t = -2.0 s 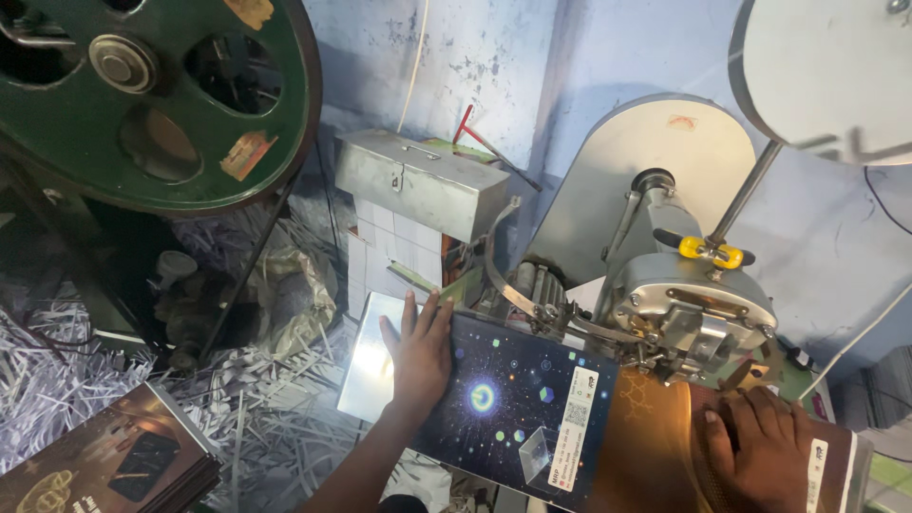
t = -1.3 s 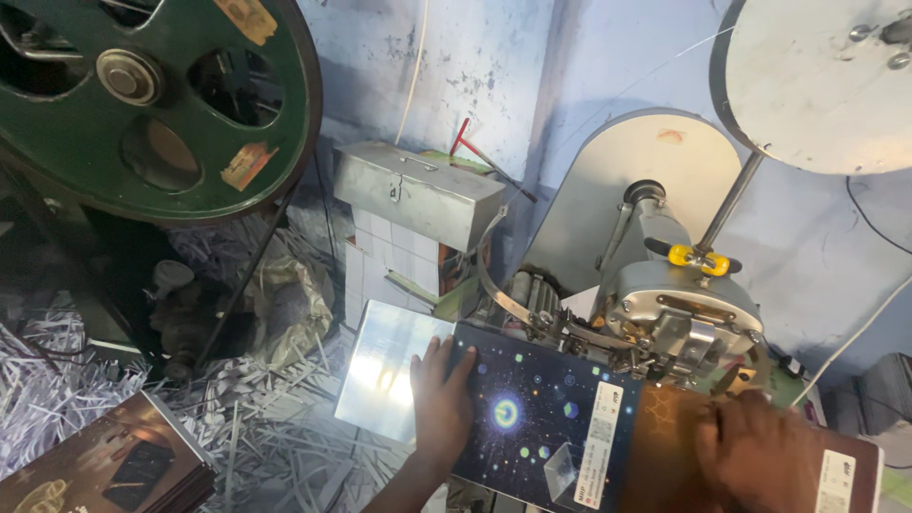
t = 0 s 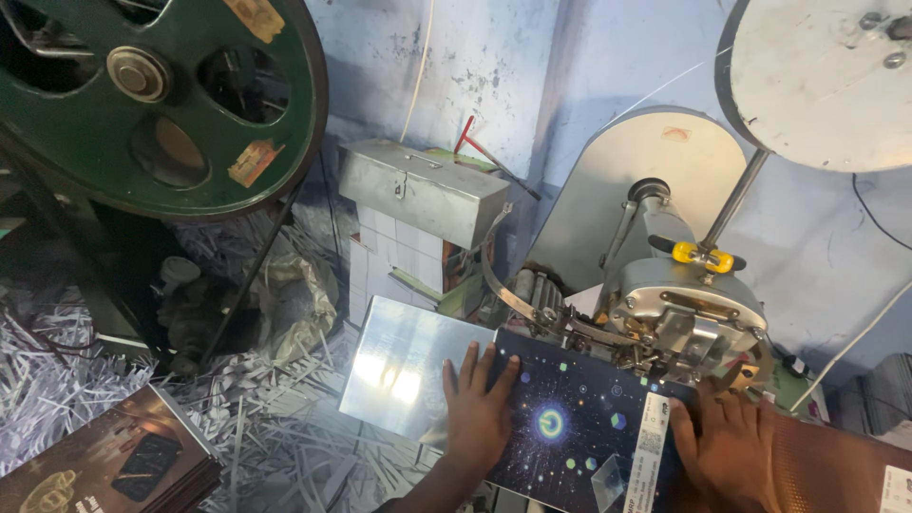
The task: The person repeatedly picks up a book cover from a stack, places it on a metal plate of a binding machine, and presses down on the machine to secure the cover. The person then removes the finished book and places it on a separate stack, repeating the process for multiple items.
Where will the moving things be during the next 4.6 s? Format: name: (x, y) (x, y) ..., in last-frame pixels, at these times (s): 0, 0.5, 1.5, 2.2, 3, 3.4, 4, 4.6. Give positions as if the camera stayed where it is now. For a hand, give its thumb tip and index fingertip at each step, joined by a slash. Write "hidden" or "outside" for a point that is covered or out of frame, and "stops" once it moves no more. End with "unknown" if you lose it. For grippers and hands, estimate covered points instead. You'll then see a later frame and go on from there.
long glossy book with blue and brown cover: (690, 457) (731, 466) (771, 481) (835, 482) (847, 498) (844, 512) outside outside
left hand: (500, 405)/(513, 359) (536, 420)/(548, 374) (563, 434)/(578, 389) (625, 440)/(619, 390) (636, 440)/(631, 392) (639, 444)/(636, 394) (659, 466)/(672, 428) (653, 464)/(666, 426)
right hand: (674, 410)/(705, 379) (659, 407)/(688, 379) (684, 421)/(712, 389) (692, 423)/(707, 381) (706, 427)/(717, 389) (804, 478)/(781, 399) outside outside

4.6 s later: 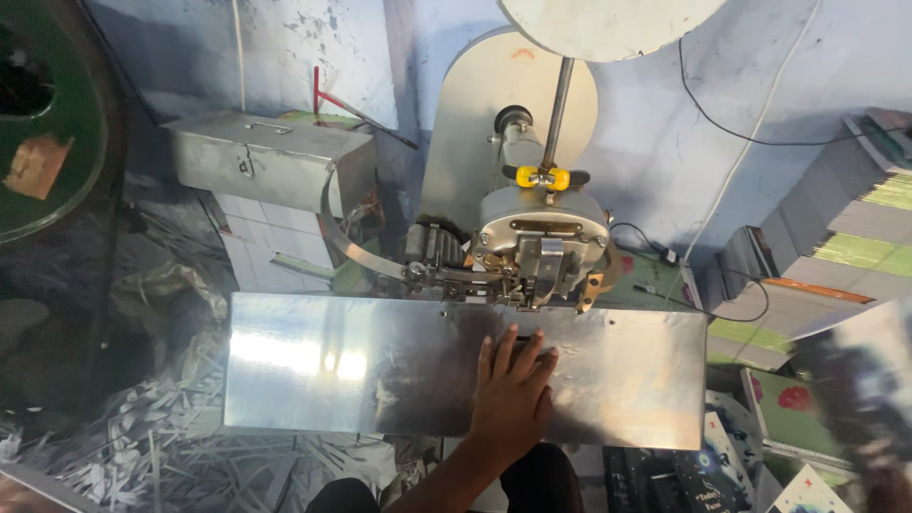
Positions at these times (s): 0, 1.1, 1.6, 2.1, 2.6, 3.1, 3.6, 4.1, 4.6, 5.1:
left hand: (545, 393)/(552, 355) (551, 400)/(554, 355) (488, 383)/(487, 343) (456, 379)/(449, 338) (390, 364)/(387, 327) (328, 368)/(326, 333) (260, 400)/(248, 367) (126, 488)/(83, 463) outside outside
right hand: (758, 459)/(783, 450) (645, 337)/(653, 316) (572, 355)/(589, 318) (494, 366)/(499, 330) (440, 355)/(435, 320) (344, 350)/(331, 314) (285, 355)/(273, 310) (280, 352)/(272, 308) stops

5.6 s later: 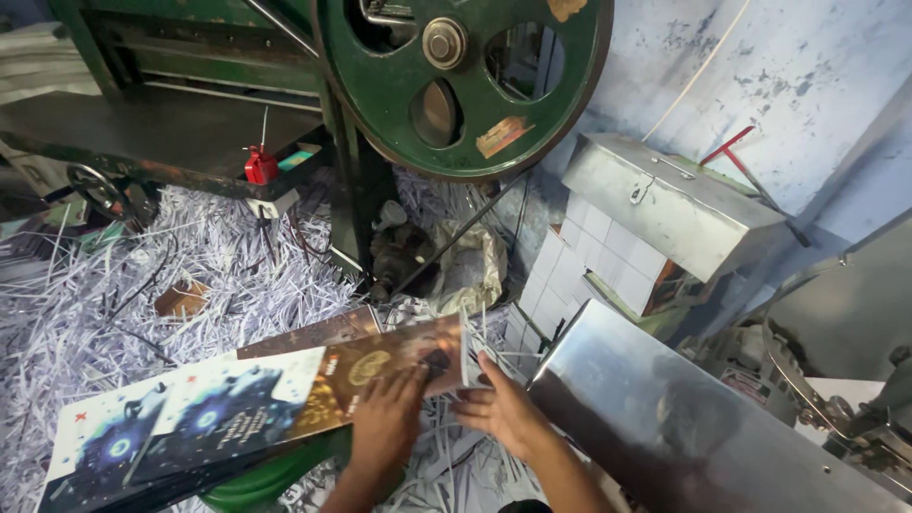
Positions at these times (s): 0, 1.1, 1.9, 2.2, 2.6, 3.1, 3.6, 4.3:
long glossy book with blue and brown cover: (311, 396) (386, 395) (403, 403) (398, 404) (424, 402) (492, 391) (530, 385) (502, 419)
left hand: (415, 398)/(420, 366) (449, 326)/(435, 308) (454, 336)/(444, 333) (456, 338)/(445, 339) (424, 314)/(420, 346) (323, 356)/(337, 364) (307, 334)/(311, 324) (300, 301)/(303, 289)
right hand: (485, 357)/(478, 377) (537, 380)/(530, 350) (549, 391)/(550, 368) (544, 404)/(537, 398) (584, 433)/(574, 402) (685, 454)/(670, 434) (770, 395)/(705, 388) (753, 443)/(749, 423)

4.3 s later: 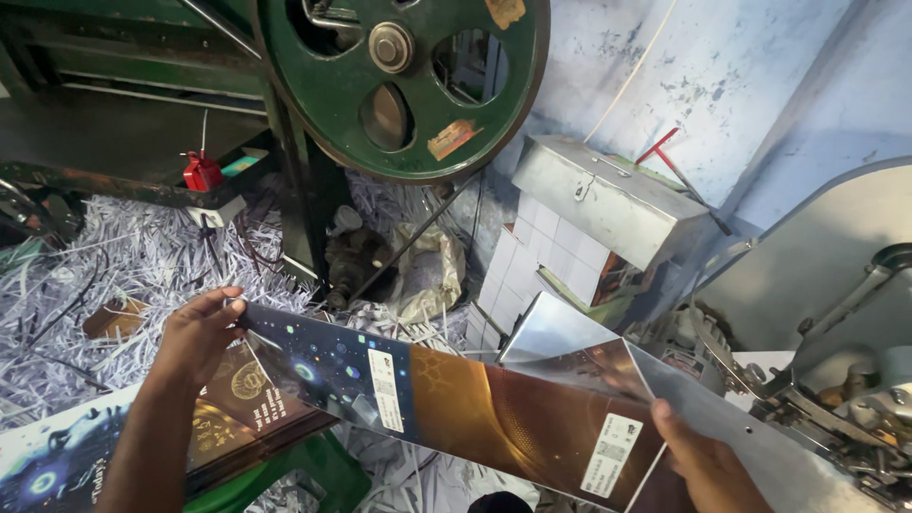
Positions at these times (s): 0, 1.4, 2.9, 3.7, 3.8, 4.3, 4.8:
long glossy book with blue and brown cover: (420, 399) (466, 318) (644, 451) (654, 457) (655, 457) (679, 474) (711, 496)
left hand: (236, 305)/(239, 293) (347, 189)/(348, 179) (519, 282)/(525, 278) (526, 292)/(535, 277) (528, 290)/(536, 277) (543, 304)/(554, 286) (560, 315)/(571, 295)
right hand: (673, 411)/(671, 395) (686, 391)/(667, 408) outside outside outside outside outside

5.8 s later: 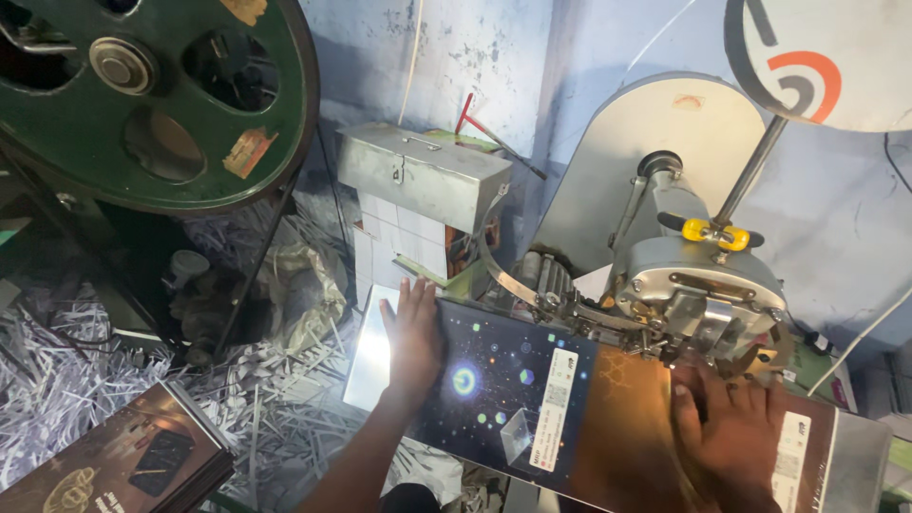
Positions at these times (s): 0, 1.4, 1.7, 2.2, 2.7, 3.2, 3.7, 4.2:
long glossy book with blue and brown cover: (589, 416) (681, 444) (699, 448) (709, 452) (761, 463) (798, 476) (809, 477) (827, 475)
left hand: (430, 322)/(429, 285) (503, 351)/(504, 331) (517, 359)/(524, 336) (521, 368)/(529, 336) (562, 390)/(566, 347) (588, 397)/(592, 353) (595, 408)/(600, 359) (618, 413)/(628, 374)
right hand: (680, 396)/(703, 357) (681, 398)/(713, 369) (699, 404)/(726, 370) (703, 403)/(738, 375) (682, 404)/(708, 362) (709, 406)/(735, 371) (700, 401)/(737, 368) (682, 401)/(706, 363)

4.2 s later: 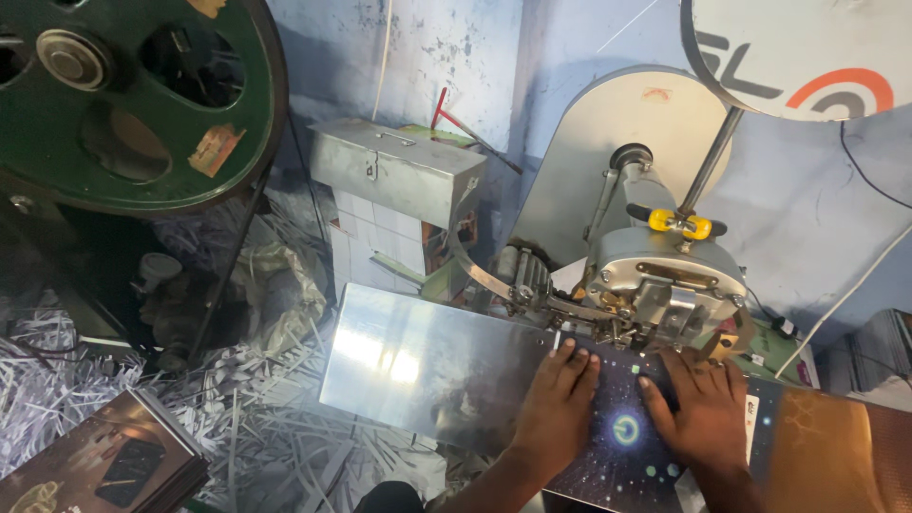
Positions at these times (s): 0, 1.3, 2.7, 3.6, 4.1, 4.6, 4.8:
long glossy book with blue and brown cover: (777, 449) (820, 461) outside outside outside hidden hidden
left hand: (584, 398)/(593, 360) (622, 404)/(629, 369) (611, 412)/(627, 378) (617, 408)/(627, 372) (615, 408)/(626, 374) stops
right hand: (646, 385)/(668, 348) (680, 392)/(703, 361) outside outside outside (825, 427)/(865, 400) (738, 418)/(756, 382)

